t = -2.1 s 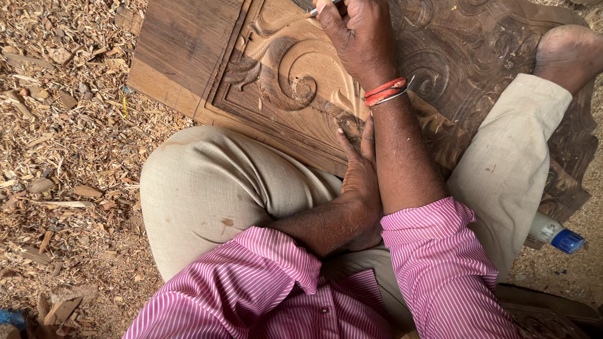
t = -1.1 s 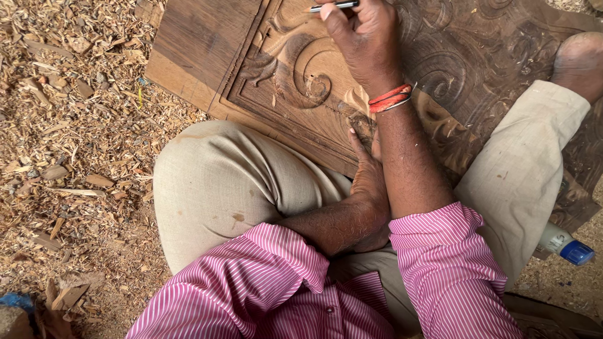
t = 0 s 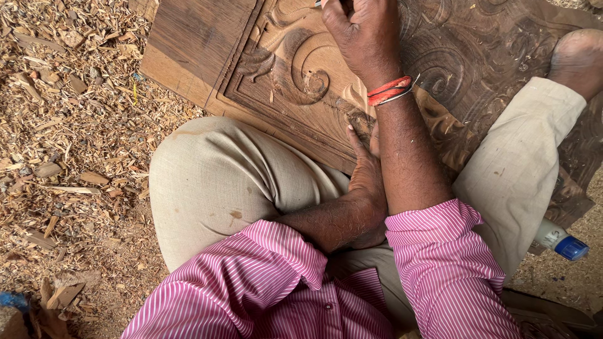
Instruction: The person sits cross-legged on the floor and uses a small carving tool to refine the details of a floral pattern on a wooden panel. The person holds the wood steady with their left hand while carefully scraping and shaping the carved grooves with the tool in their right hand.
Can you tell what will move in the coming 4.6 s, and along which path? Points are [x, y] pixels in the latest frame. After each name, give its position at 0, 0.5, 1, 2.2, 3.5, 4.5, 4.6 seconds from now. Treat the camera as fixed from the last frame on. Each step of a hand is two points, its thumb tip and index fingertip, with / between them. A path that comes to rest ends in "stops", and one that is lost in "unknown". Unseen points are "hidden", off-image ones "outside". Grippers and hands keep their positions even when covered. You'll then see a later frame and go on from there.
short black and silver pencil: [323, 2] [348, 2] [348, 15] [343, 8] [445, 107] [398, 20] [400, 25]
right hand: outside/[333, 10] outside/[348, 5] [338, 13]/[334, 10] [343, 4]/[341, 1] [441, 102]/[441, 96] [391, 17]/[390, 16] [392, 21]/[391, 19]

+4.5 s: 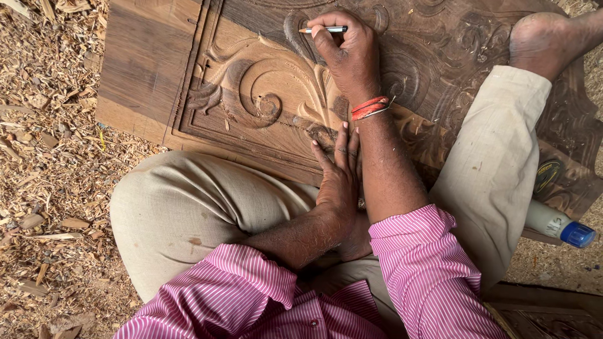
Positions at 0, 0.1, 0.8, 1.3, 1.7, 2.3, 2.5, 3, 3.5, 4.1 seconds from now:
short black and silver pencil: [323, 30] [326, 34] [338, 50] [286, 19] [287, 23] [303, 28] [306, 33] [320, 31] [362, 96] [315, 78]
left hand: [348, 200]/[365, 146] [347, 198]/[367, 145] [350, 192]/[366, 143] [362, 198]/[365, 145] [362, 195]/[366, 144] [361, 200]/[363, 142] [360, 199]/[363, 141] [353, 192]/[364, 139] [355, 188]/[360, 143] [360, 197]/[363, 149]
right hand: [315, 29]/[315, 28] [316, 33]/[317, 31] [328, 48]/[325, 47] [278, 18]/[277, 19] [278, 20]/[279, 22] [297, 26]/[295, 30] [300, 29]/[297, 34] [318, 28]/[313, 35] [357, 94]/[354, 88] [308, 81]/[306, 69]

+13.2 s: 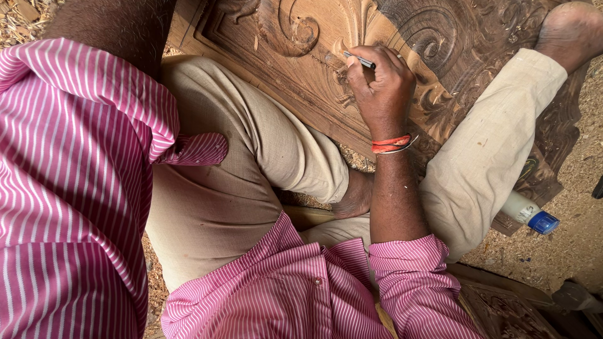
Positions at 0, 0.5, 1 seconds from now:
short black and silver pencil: [358, 59] [362, 67] [360, 74]
right hand: [354, 58]/[354, 52] [359, 67]/[360, 61] [357, 72]/[357, 65]

